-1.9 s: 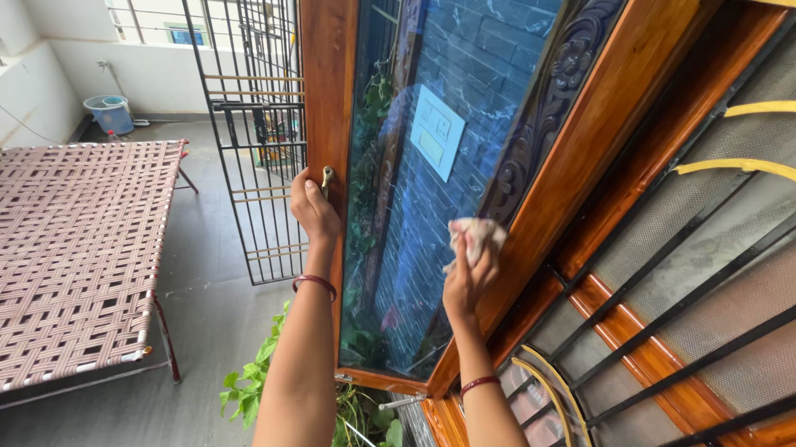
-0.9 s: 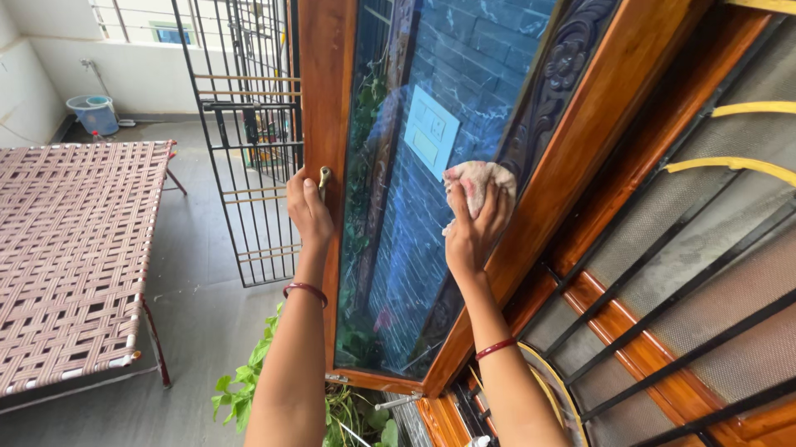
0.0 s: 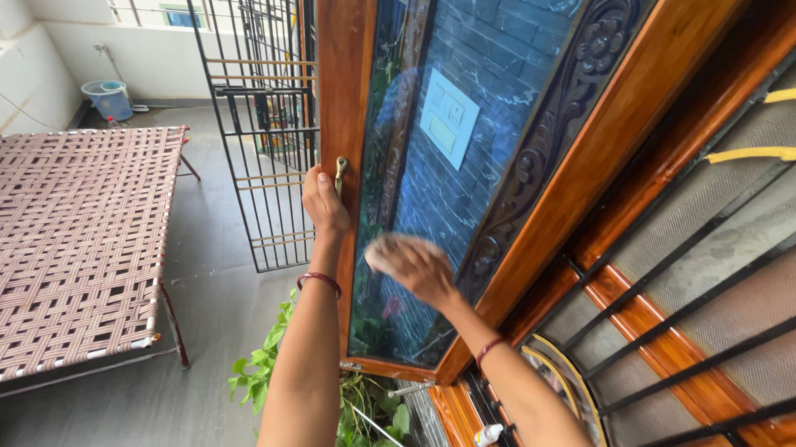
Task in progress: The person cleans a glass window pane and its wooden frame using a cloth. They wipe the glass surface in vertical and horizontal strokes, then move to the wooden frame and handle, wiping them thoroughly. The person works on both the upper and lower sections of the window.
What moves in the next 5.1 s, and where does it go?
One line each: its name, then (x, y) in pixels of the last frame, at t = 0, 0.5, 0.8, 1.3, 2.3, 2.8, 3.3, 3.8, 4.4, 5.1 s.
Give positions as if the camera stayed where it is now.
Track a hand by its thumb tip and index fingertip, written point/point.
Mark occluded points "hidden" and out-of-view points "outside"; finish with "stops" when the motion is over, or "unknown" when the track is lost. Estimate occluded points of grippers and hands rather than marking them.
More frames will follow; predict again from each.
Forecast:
pink and white cloth: (400, 253) (540, 136) (533, 227) (471, 300) outside outside outside (369, 124) (388, 160) (375, 231)
wood-framed glass window panel: (454, 168) (453, 178) (447, 179) (444, 181) (442, 179) (443, 177) (450, 179) (452, 176) (455, 175) (456, 169)
right hand: (398, 260)/(381, 253) (529, 166)/(513, 144) (518, 235)/(517, 219) (475, 297)/(480, 282) outside outside outside (357, 152)/(335, 131) (383, 183)/(361, 167) (360, 252)/(347, 236)

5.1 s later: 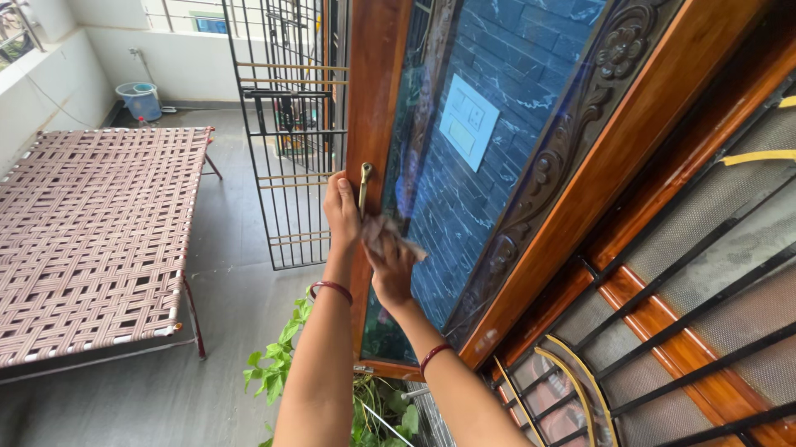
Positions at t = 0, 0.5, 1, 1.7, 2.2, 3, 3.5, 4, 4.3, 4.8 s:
pink and white cloth: (391, 237) (407, 277) (533, 161) (447, 271) (497, 179) (492, 235) (421, 252) (458, 207) (442, 248) (430, 232)
wood-framed glass window panel: (470, 178) (474, 178) (469, 178) (454, 165) (451, 164) (440, 164) (442, 173) stops
left hand: (341, 179)/(350, 174) (340, 179)/(349, 174) (338, 182)/(346, 176) (355, 178)/(339, 165) (359, 166)/(344, 160) (368, 110)/(348, 99) (399, 123)/(370, 109) stops
right hand: (376, 258)/(364, 241) (399, 289)/(393, 285) (515, 184)/(504, 164) (445, 284)/(440, 275) (493, 197)/(481, 180) (487, 241)/(485, 222) (411, 264)/(404, 246) (444, 230)/(440, 204) (436, 256)/(428, 243) (431, 246)/(422, 234)

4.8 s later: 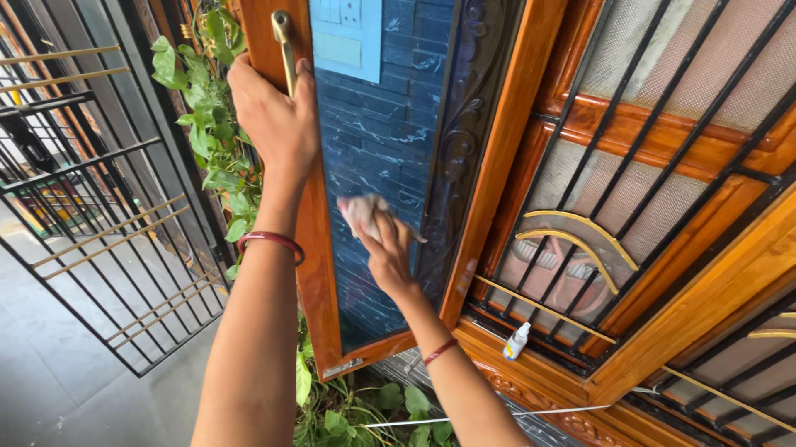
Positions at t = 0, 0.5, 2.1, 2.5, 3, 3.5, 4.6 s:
pink and white cloth: (368, 214) (529, 56) (483, 260) (505, 50) (400, 149) (366, 132) (369, 256)
wood-framed glass window panel: (398, 124) (398, 110) (390, 128) (456, 133) (477, 133) (475, 136) (460, 143)
left hand: (300, 63)/(253, 54) (294, 61)/(253, 51) (276, 58)/(260, 79) (279, 186)/(316, 166) (334, 226)/(344, 215) (332, 216)/(345, 205) (330, 220)/(341, 213)
right hand: (376, 229)/(361, 220) (506, 96)/(511, 66) (511, 245)/(491, 230) (487, 74)/(532, 29) (377, 170)/(358, 150) (355, 154)/(332, 135) (344, 271)/(334, 265)

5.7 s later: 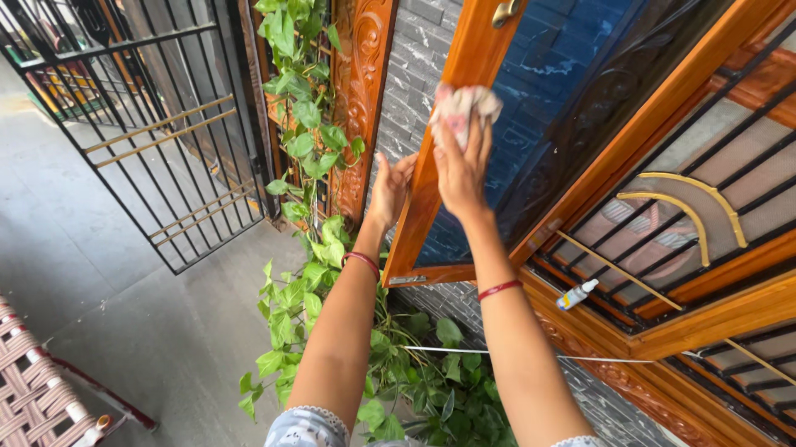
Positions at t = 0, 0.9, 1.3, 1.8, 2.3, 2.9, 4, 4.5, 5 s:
pink and white cloth: (464, 113) (410, 246) (536, 162) (564, 117) (461, 205) (579, 39) (544, 170) (709, 51) (613, 155)
wood-framed glass window panel: (553, 93) (581, 79) (559, 67) (542, 59) (530, 62) (541, 56) (539, 55) (534, 55) (538, 62)
left hand: (380, 154)/(426, 155) (415, 163)/(421, 155) (401, 159)/(409, 151) (390, 155)/(396, 146) (384, 150)/(394, 144) (390, 143)/(397, 139) (403, 145)/(369, 127) (419, 142)/(383, 132) (422, 147)/(385, 135)
right hand: (438, 149)/(438, 123) (417, 272)/(405, 257) (522, 180)/(527, 161) (529, 132)/(529, 112) (450, 218)/(439, 207) (551, 55)/(541, 18) (543, 175)/(536, 171) (661, 85)/(664, 56) (583, 172)/(586, 155)

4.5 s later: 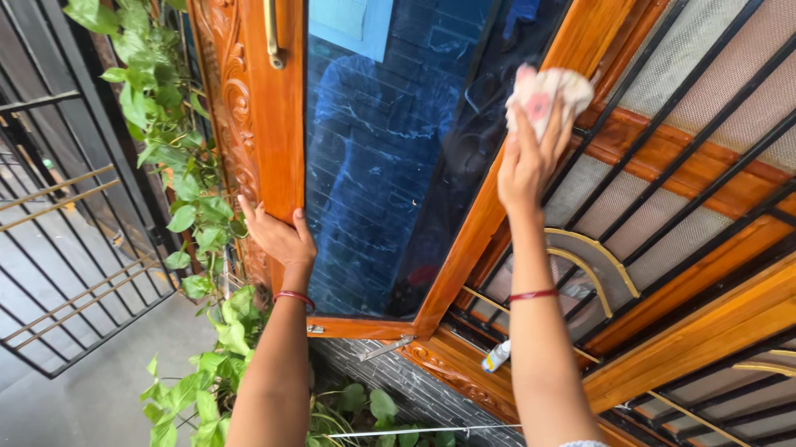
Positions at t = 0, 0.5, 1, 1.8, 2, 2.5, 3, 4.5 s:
pink and white cloth: (547, 99) (497, 202) (478, 242) (394, 329) (395, 312) (365, 155) (345, 223) (340, 315)
wood-framed glass window panel: (404, 112) (408, 118) (406, 125) (400, 143) (405, 145) (428, 148) (432, 126) (419, 136)
left hand: (298, 206)/(257, 199) (298, 212)/(258, 202) (297, 212)/(257, 201) (302, 216)/(268, 203) (298, 220)/(267, 204) (290, 224)/(281, 200) (279, 165)/(250, 132) (343, 183)/(292, 122)
right hand: (514, 133)/(511, 107) (471, 222)/(472, 204) (453, 258)/(455, 242) (414, 322)/(412, 300) (419, 309)/(413, 283) (325, 172)/(327, 136) (304, 236)/(305, 211) (305, 329)/(300, 324)

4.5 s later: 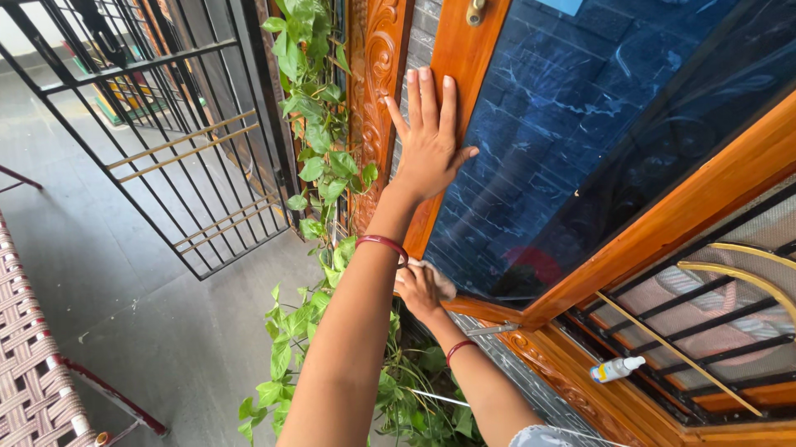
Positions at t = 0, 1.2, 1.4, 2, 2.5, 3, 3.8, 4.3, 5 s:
pink and white cloth: (432, 278) (465, 263) (546, 191) (452, 242) (443, 289) (461, 295) (558, 267) (630, 172) (528, 276)
wood-framed glass window panel: (585, 106) (593, 103) (594, 103) (589, 100) (585, 98) (584, 105) (550, 105) (549, 108) (558, 108)
left hand: (478, 149)/(445, 78) (473, 146)/(438, 77) (468, 134)/(436, 75) unknown
right hand: (397, 285)/(393, 280) (463, 282)/(458, 277) (526, 213)/(528, 199) (431, 251)/(421, 241) (421, 304)/(417, 299) (444, 310)/(441, 303) (582, 265)/(576, 260) (581, 186)/(604, 153) (515, 284)/(516, 268)

